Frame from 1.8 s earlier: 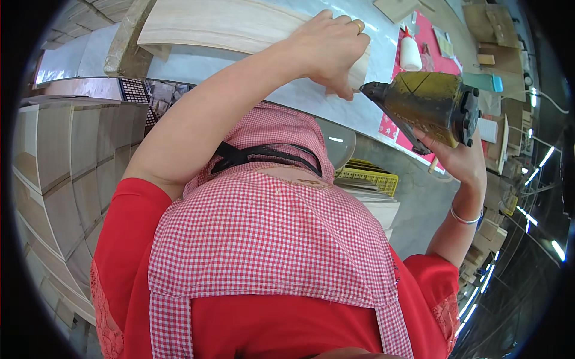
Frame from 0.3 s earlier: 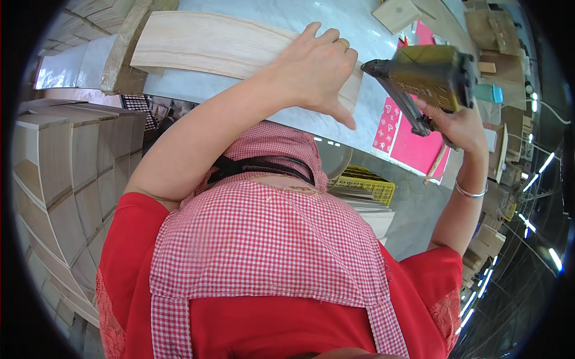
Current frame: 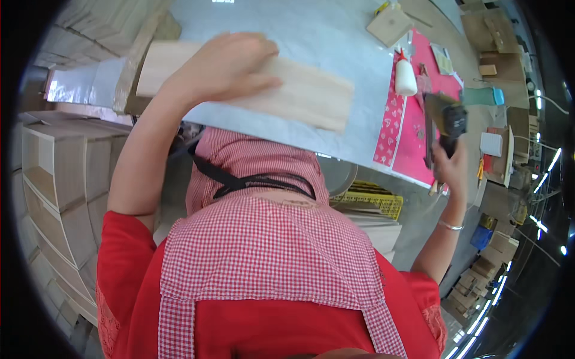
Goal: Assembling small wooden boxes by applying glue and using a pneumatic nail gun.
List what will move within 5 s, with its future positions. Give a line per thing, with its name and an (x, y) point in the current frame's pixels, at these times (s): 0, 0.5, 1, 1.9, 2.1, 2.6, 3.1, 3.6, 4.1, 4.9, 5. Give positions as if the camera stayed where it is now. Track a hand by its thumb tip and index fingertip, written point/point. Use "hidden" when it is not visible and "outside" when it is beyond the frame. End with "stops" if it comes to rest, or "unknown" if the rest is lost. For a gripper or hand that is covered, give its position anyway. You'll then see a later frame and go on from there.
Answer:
pneumatic nail gun: (445, 126) (425, 136) (440, 156) stops
white glue bottle with red nozzle: (405, 76) (405, 76) (410, 80) (272, 95) (270, 94) (276, 62) (315, 50) (429, 147) (433, 142) (437, 113) (426, 85)
three-sided wooden box frame: (252, 87) (275, 100) (267, 106) (301, 101) (301, 101) (301, 101) (302, 98) (278, 84) (284, 87) stops
left hand: (282, 83)/(272, 53) (294, 131)/(294, 116) (290, 133)/(295, 94) (314, 112)/(320, 83) (314, 110)/(320, 83) (320, 118)/(317, 78) (311, 120)/(312, 82) (272, 105)/(276, 65) unknown
right hand: (435, 141)/(442, 131) (413, 144)/(429, 134) (402, 79)/(416, 88) (292, 106)/(326, 66) (289, 106)/(324, 64) (292, 73)/(328, 40) (335, 56)/(359, 46) (438, 153)/(444, 139) (427, 144)/(441, 132) (423, 114)/(434, 115) (416, 98)/(428, 105)

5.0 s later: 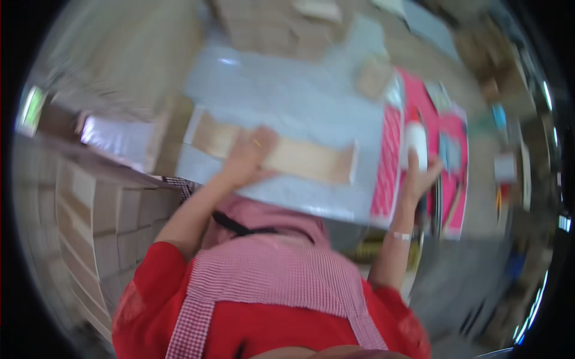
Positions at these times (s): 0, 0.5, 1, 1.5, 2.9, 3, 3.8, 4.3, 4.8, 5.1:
white glue bottle with red nozzle: (415, 142) (404, 132) stops
three-sided wooden box frame: (274, 153) (274, 153) (274, 153) (274, 153) (274, 153) (274, 153) (264, 166) stops
long thin wooden board: hidden outside outside outside (256, 109) (252, 115) (270, 151) (276, 150) stops
left hand: (277, 172)/(277, 135) outside outside outside (344, 163)/(358, 108) (340, 164)/(355, 109) (318, 181)/(335, 134) (315, 182)/(335, 136) unknown
right hand: (415, 154)/(427, 159) (408, 136)/(420, 137) (429, 152)/(440, 152) (417, 121)/(437, 106) (352, 194)/(376, 151) (344, 194)/(368, 150) (313, 185)/(332, 143) stops

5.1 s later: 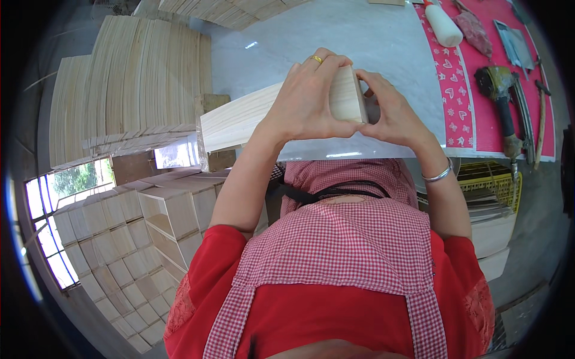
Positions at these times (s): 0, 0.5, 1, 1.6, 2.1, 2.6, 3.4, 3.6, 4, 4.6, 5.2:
pneumatic nail gun: (501, 99) (501, 99) (501, 99) (501, 99) (502, 93) (510, 70) (452, 80) (453, 80) (442, 54) (422, 23) (453, 30)
three-sided wooden box frame: (293, 127) (296, 129) (298, 132) (297, 130) (294, 139) (293, 136) (287, 133) (289, 132) (288, 133) (293, 133) (286, 135)
long thin wooden board: (282, 109) (281, 108) (281, 106) (281, 106) (280, 109) (274, 102) (273, 102) (275, 101) (273, 104) (273, 105) (277, 108)
left hand: (350, 122)/(347, 64) (351, 121)/(346, 63) (353, 120)/(345, 63) (352, 119)/(346, 62) (359, 118)/(351, 63) (367, 110)/(356, 54) (373, 114)/(359, 65) (373, 113)/(360, 65) (373, 115)/(350, 69) (374, 114)/(351, 74) (356, 160)/(344, 142)

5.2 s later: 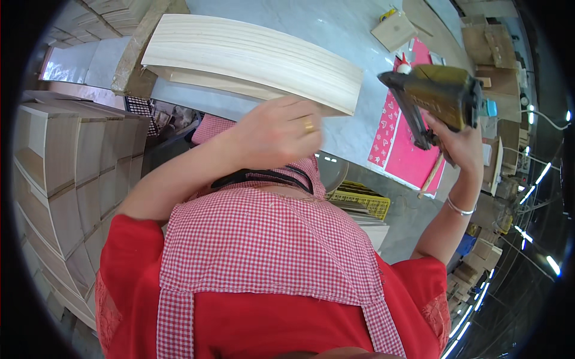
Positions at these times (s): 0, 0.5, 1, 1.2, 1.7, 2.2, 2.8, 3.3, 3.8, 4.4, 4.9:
pneumatic nail gun: (433, 99) (455, 149) (442, 125) (433, 101) (398, 70) (398, 66) (401, 66) (394, 38) (385, 30) (396, 80) (393, 84)
three-sided wooden box frame: (247, 88) (321, 116) (320, 124) (326, 120) (324, 118) (322, 119) (324, 122) (323, 122) (322, 121) (329, 120) (329, 122)
long thin wooden board: (259, 56) (331, 84) (341, 101) (338, 97) (343, 100) (341, 100) (339, 101) (339, 99) (338, 96) (347, 104) (344, 106)
left hand: (314, 144)/(315, 124) (321, 125)/(322, 95) (261, 55)/(275, 53) (295, 44)/(301, 57) (309, 53)/(302, 65) (302, 67)/(306, 56) (297, 109)/(307, 49) unknown
right hand: (425, 119)/(434, 104) (440, 172)/(455, 149) (432, 155)/(446, 132) (424, 137)/(436, 111) (399, 115)/(402, 76) (403, 109)/(401, 69) (406, 107)/(404, 67) (391, 77)/(400, 50) (381, 64)/(386, 45) (397, 128)/(398, 85) (401, 125)/(403, 85)

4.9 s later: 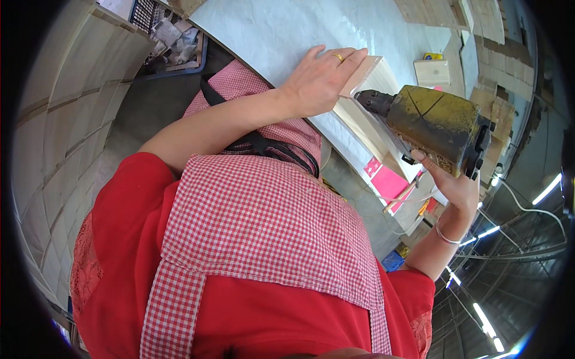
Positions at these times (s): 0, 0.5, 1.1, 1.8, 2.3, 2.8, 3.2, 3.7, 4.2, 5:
pneumatic nail gun: (431, 127) (454, 181) (398, 167) (403, 174) stops
white glue bottle with red nozzle: (418, 113) (418, 113) (418, 113) (418, 113) (418, 113) (418, 113) (418, 113) (412, 111) (434, 128) (441, 120)
three-sided wooden box frame: (362, 128) (338, 103) (329, 89) (364, 120) (359, 106) (364, 92) (348, 90) (342, 93) (347, 91) (342, 89)
long thin wooden board: (386, 124) (385, 70) (374, 58) (416, 87) (401, 72) (404, 58) (387, 55) (380, 57) (377, 52) (368, 51)
left hand: (345, 86)/(363, 51) (312, 27)/(305, 16) (307, 4)/(284, 2) outside outside outside outside outside (339, 81)/(345, 69) (346, 93)/(352, 81)
right hand: (420, 159)/(436, 131) (439, 182)/(453, 177) (385, 171)/(401, 168) (423, 161)/(411, 137) (427, 143)/(404, 119) (425, 131)/(404, 110) (417, 127)/(395, 109) (412, 113)/(418, 121) (438, 131)/(433, 132) (459, 144)/(447, 120)

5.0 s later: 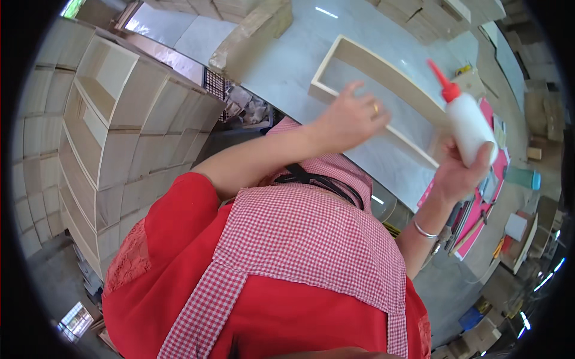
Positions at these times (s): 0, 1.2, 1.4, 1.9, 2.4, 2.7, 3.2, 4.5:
white glue bottle with red nozzle: (469, 127) (386, 85) (391, 73) (405, 71) (441, 106) (458, 128) (476, 158) (442, 166)
left hand: (377, 129)/(381, 116) (365, 154)/(386, 138) (365, 153)/(386, 139) (363, 152)/(384, 138) (359, 149)/(380, 135) (353, 145)/(376, 134) (350, 144)/(375, 132) (358, 153)/(382, 139)
right hand: (489, 145)/(476, 125) (387, 81)/(407, 76) (391, 67)/(409, 67) (407, 62)/(424, 67) (449, 98)/(458, 105) (466, 123)/(473, 129) (485, 155)/(489, 160) (459, 167)/(460, 164)

